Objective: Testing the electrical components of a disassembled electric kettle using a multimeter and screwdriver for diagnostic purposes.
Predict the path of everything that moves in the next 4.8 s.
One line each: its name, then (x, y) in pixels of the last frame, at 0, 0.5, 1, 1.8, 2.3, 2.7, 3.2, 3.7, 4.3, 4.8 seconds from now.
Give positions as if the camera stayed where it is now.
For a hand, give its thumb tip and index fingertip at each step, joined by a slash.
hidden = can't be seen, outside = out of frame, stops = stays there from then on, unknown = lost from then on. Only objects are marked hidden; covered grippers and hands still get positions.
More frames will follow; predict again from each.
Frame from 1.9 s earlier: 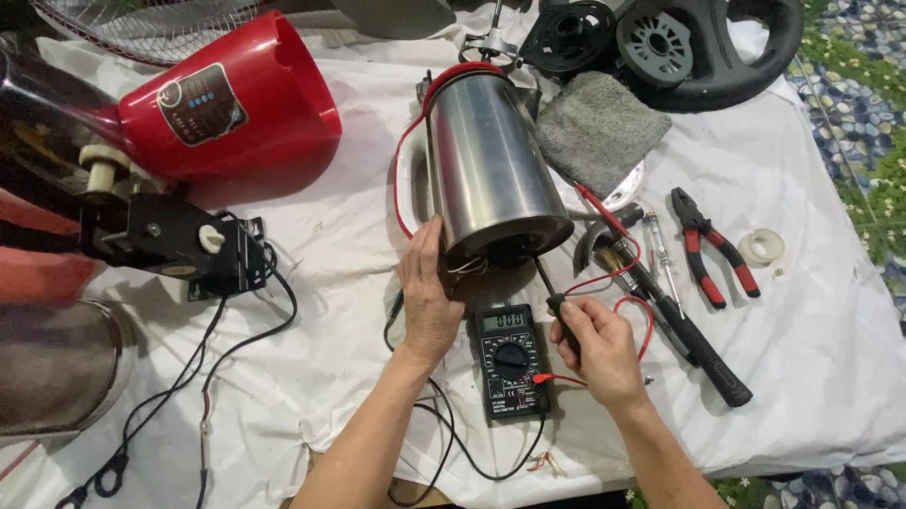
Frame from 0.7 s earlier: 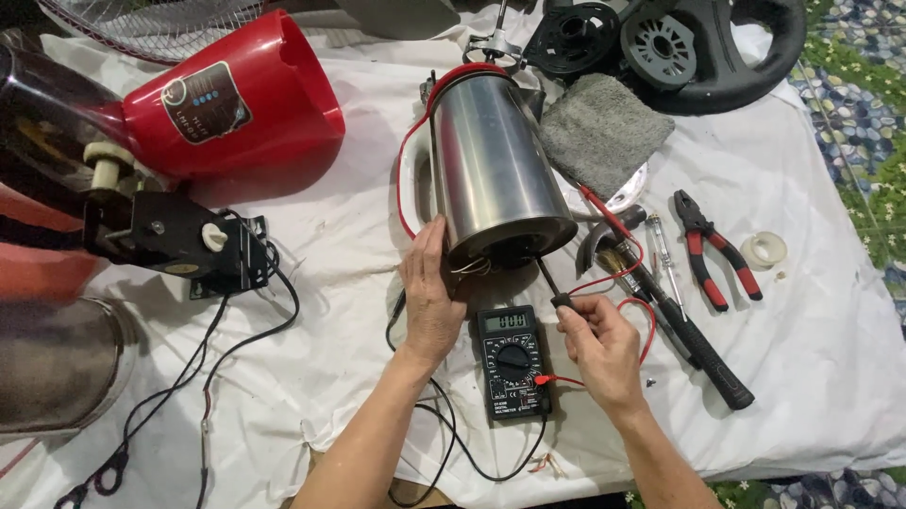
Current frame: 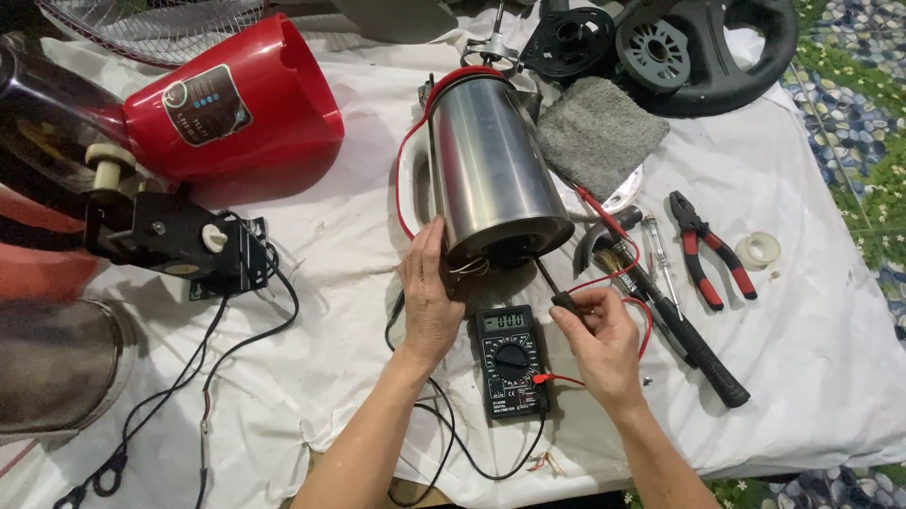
black-handled screwdriver: (562, 298) (552, 302) (544, 303) (537, 296) (548, 295) (528, 302) (512, 304) (502, 313) (700, 245) (640, 249)
left hand: (477, 272)/(440, 224) (475, 272)/(440, 223) (475, 272)/(441, 224) (474, 274)/(440, 222) (474, 274)/(440, 222) (472, 272)/(439, 222) (452, 276)/(439, 224) (451, 277)/(439, 225) (468, 270)/(443, 223) (470, 271)/(439, 224)
right hand: (555, 310)/(570, 299) (551, 314)/(568, 301) (564, 305)/(545, 312) (549, 306)/(545, 302) (541, 303)/(562, 293) (551, 298)/(534, 319) (537, 314)/(537, 320) (525, 317)/(526, 335) (664, 247)/(684, 248) (691, 275)/(718, 242)

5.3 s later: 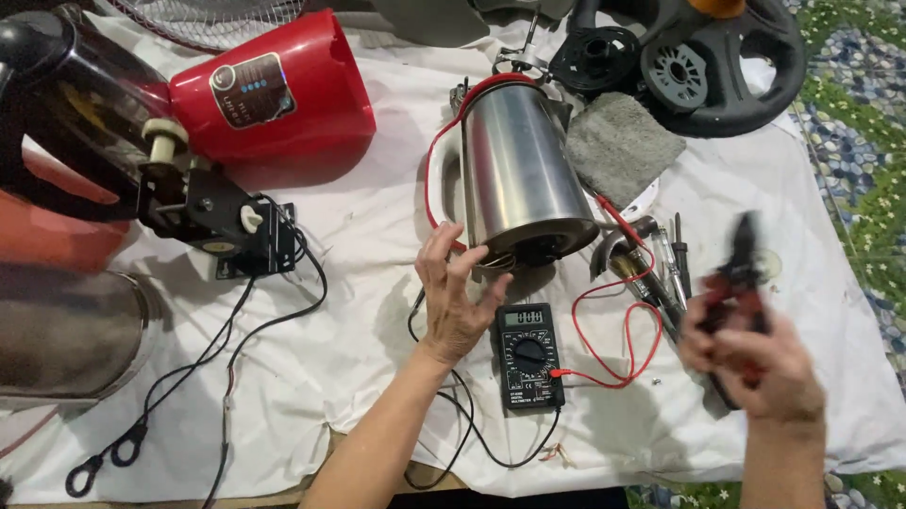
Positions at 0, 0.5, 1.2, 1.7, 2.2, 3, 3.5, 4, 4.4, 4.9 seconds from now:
red and black pliers: (739, 290) (564, 318) (581, 287) (586, 280) (566, 264) (565, 272) stops
left hand: (506, 271)/(485, 250) (489, 266)/(489, 262) (491, 270)/(489, 265) (491, 269)/(488, 266) (482, 267)/(486, 262) (482, 267)/(488, 262) (483, 268)/(488, 266) (490, 268)/(487, 263) stops
right hand: (721, 340)/(701, 288) (585, 358)/(550, 318) (623, 345)/(595, 278) (630, 315)/(604, 276) (628, 267)/(591, 250) (620, 274)/(594, 247) (641, 281)/(627, 281) (629, 281)/(613, 263) (627, 281)/(611, 263) (630, 282)/(606, 261)

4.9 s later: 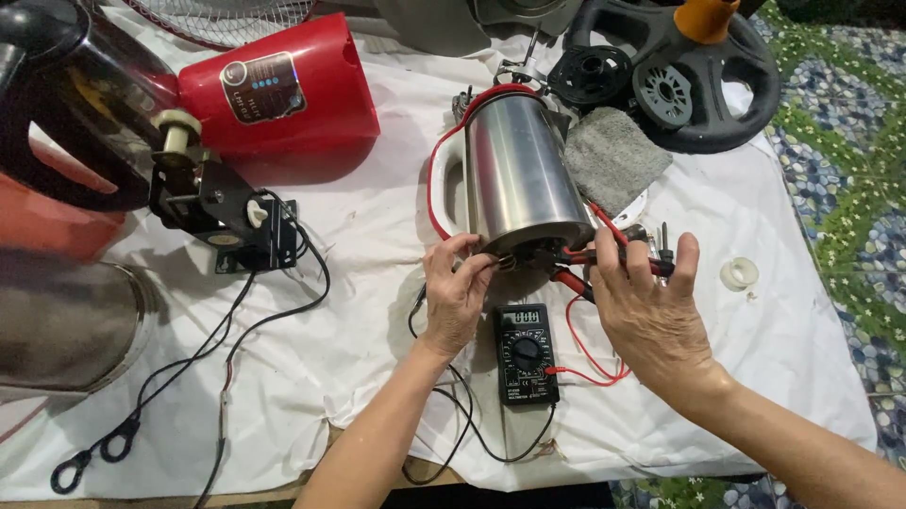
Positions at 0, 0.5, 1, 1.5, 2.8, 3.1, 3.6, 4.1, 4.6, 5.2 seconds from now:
red and black pliers: (575, 267) (579, 262) (575, 263) (574, 266) (581, 271) (582, 277) (589, 281) (572, 278) (572, 308) (569, 307)
left hand: (493, 263)/(491, 261) (486, 267)/(478, 266) (496, 268)/(489, 268) (496, 267)/(492, 264) (500, 269)/(496, 265) (493, 269)/(495, 266) (497, 272)/(494, 270) (494, 272)/(485, 278) stops
right hand: (626, 281)/(604, 260) (630, 269)/(616, 259) (628, 272)/(600, 255) (629, 279)/(602, 257) (607, 277)/(606, 274) (609, 288)/(604, 267) (639, 295)/(621, 280) (619, 292)/(602, 280) (597, 357)/(580, 320) (568, 342)/(552, 319)

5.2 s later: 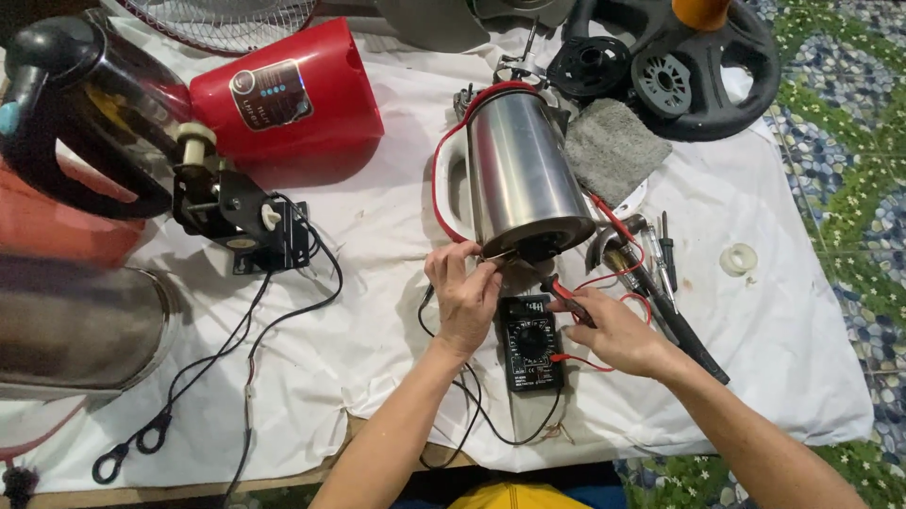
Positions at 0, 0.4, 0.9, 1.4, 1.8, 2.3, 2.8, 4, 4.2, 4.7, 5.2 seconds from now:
left hand: (499, 267)/(490, 275) (501, 268)/(489, 273) (508, 271)/(490, 274) (522, 283)/(512, 282) (524, 287)/(517, 280) (521, 285)/(512, 283) (518, 286)/(509, 285) (513, 286)/(507, 288) (513, 286)/(508, 288) (512, 286)/(505, 288) (504, 276)/(497, 278)
right hand: (569, 333)/(553, 311) (565, 333)/(548, 317) (573, 338)/(563, 321) (567, 336)/(560, 321) (560, 332)/(560, 318) (574, 330)/(576, 318) (577, 325)/(581, 308) (599, 319)/(584, 292) (597, 328)/(581, 300) (571, 328)/(568, 306) (578, 321)/(571, 305)

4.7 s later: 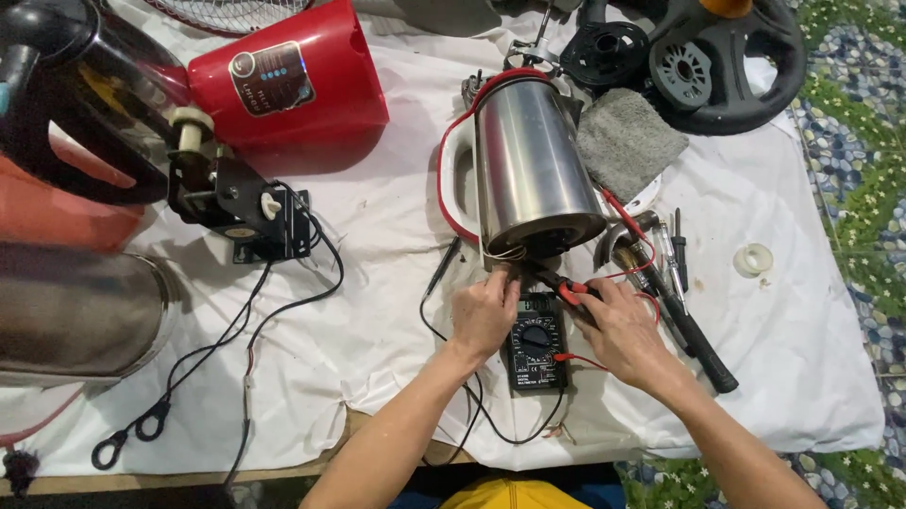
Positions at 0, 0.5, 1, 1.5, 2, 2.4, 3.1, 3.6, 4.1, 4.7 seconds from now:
left hand: (518, 282)/(511, 284) (511, 271)/(503, 274) (513, 283)/(502, 287) (512, 282)/(503, 285) (511, 269)/(503, 263) (508, 268)/(501, 258) (500, 263)/(499, 261) (500, 263)/(501, 260) (496, 263)/(494, 260) (500, 265)/(492, 261)
right hand: (578, 326)/(575, 303) (585, 319)/(578, 303) (592, 337)/(584, 311) (591, 321)/(582, 304) (573, 320)/(574, 302) (595, 320)/(586, 303) (574, 316)/(574, 308) (571, 317)/(564, 309) (565, 324)/(558, 313) (572, 317)/(570, 305)

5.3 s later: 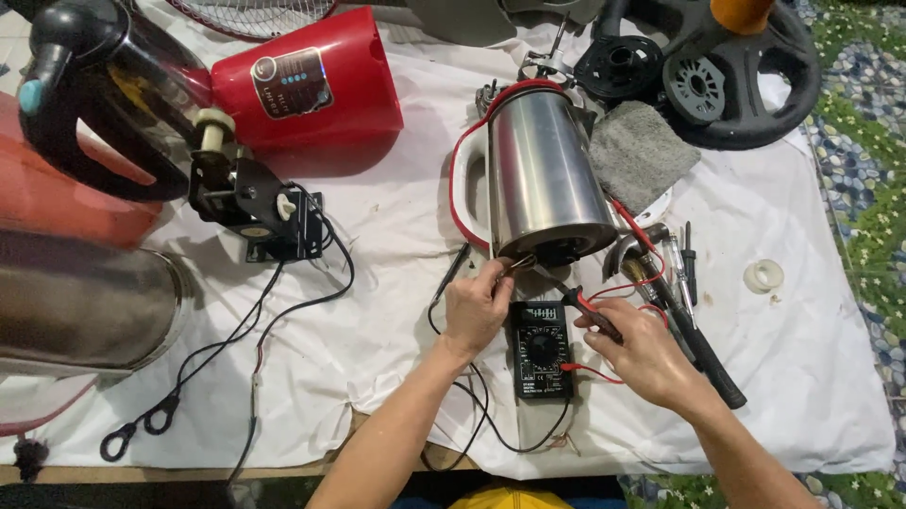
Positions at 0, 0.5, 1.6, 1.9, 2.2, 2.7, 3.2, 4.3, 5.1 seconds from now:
red and black pliers: (585, 304) (584, 303) (583, 301) (584, 303) (590, 297) (582, 295) (581, 298) (577, 304) (561, 308)
right hand: (582, 338)/(585, 325) (584, 334)/(583, 325) (579, 328)/(577, 322) (589, 335)/(591, 324) (591, 332)/(583, 317) (578, 328)/(571, 321) (576, 331)/(566, 321) (568, 331)/(566, 318) (552, 331)/(557, 320)

